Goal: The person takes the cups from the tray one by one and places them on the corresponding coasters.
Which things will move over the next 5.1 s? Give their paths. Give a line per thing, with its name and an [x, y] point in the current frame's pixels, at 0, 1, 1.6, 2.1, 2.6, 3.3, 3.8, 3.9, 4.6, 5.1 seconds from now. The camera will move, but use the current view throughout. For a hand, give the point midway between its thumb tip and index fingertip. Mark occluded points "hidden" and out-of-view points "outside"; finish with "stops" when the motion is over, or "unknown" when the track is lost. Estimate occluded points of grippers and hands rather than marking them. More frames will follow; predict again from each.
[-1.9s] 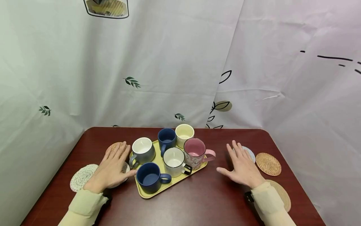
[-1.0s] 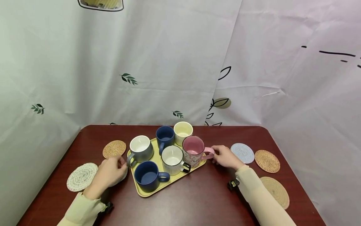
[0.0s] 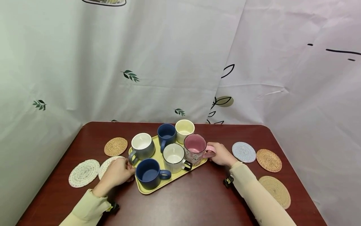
yellow tray with six mugs: [166, 159] [175, 166] [180, 175] [183, 179] stops
small tan wicker coaster: [116, 147] [116, 147] [116, 147] [116, 147] [116, 147] [116, 147] [116, 147] [116, 147] [117, 146] [130, 141]
left hand: [129, 173] [134, 169] [139, 174] [140, 178] [141, 178] [138, 167] [129, 150] [127, 148] [117, 147] [128, 144]
right hand: [205, 156] [213, 174] [221, 194] [225, 201] [228, 201] [224, 179] stops

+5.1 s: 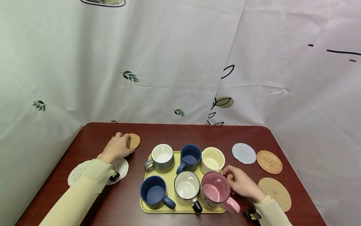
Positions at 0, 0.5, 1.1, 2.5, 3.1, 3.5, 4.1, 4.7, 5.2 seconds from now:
small tan wicker coaster: [129, 142] [145, 140] [156, 139] [160, 138] stops
left hand: [128, 145] [142, 143] [154, 142] [157, 140] [141, 147] [130, 157] [120, 174] [117, 173] [122, 168]

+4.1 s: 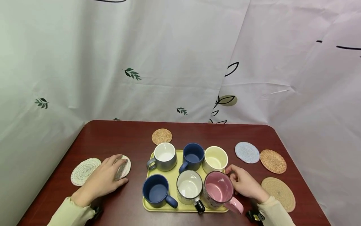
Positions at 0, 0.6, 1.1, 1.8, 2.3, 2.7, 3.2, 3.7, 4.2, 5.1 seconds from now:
white woven coaster with pink flecks: [116, 169] [116, 169] [120, 164] [129, 151] [134, 142] [135, 139] stops
left hand: [123, 172] [120, 171] [124, 167] [131, 152] [135, 143] [137, 139] [139, 137] [139, 137] [139, 136] [123, 149]

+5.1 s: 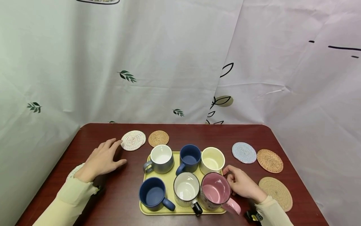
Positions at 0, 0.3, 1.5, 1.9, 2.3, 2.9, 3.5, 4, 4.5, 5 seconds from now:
white woven coaster with green flecks: [81, 176] [82, 176] [82, 175] [88, 168] [97, 158] [105, 146] [107, 142] stops
left hand: [119, 152] [107, 162] [85, 174] [91, 167] [99, 158] [107, 144] [109, 140] [108, 140] stops

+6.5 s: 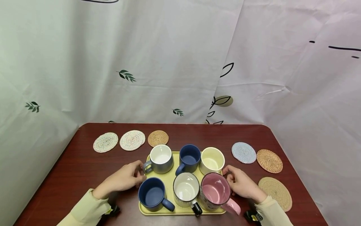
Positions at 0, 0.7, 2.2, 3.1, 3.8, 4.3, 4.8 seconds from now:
light blue woven coaster: [244, 153] [244, 153] [244, 153] [244, 153] [243, 152] [236, 149] [221, 142]
right hand: [224, 181] [224, 181] [224, 174] [239, 155] [239, 156] [232, 152] [221, 146]

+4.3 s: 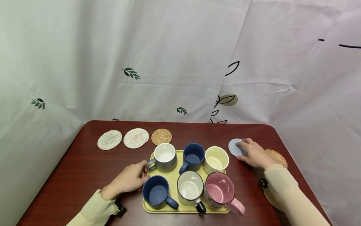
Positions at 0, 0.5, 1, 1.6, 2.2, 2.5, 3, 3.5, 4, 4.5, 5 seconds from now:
light blue woven coaster: [240, 148] [225, 141] [216, 139] [208, 139] stops
orange wicker coaster: [275, 161] [275, 161] [275, 161] [275, 161] [275, 161] [275, 161] [275, 161] [275, 161] [275, 161] [274, 161] [267, 159]
right hand: [236, 152] [225, 146] [217, 143] [209, 145] [209, 145] [209, 145] [221, 142] [247, 147] [265, 157] [268, 160] [262, 160]

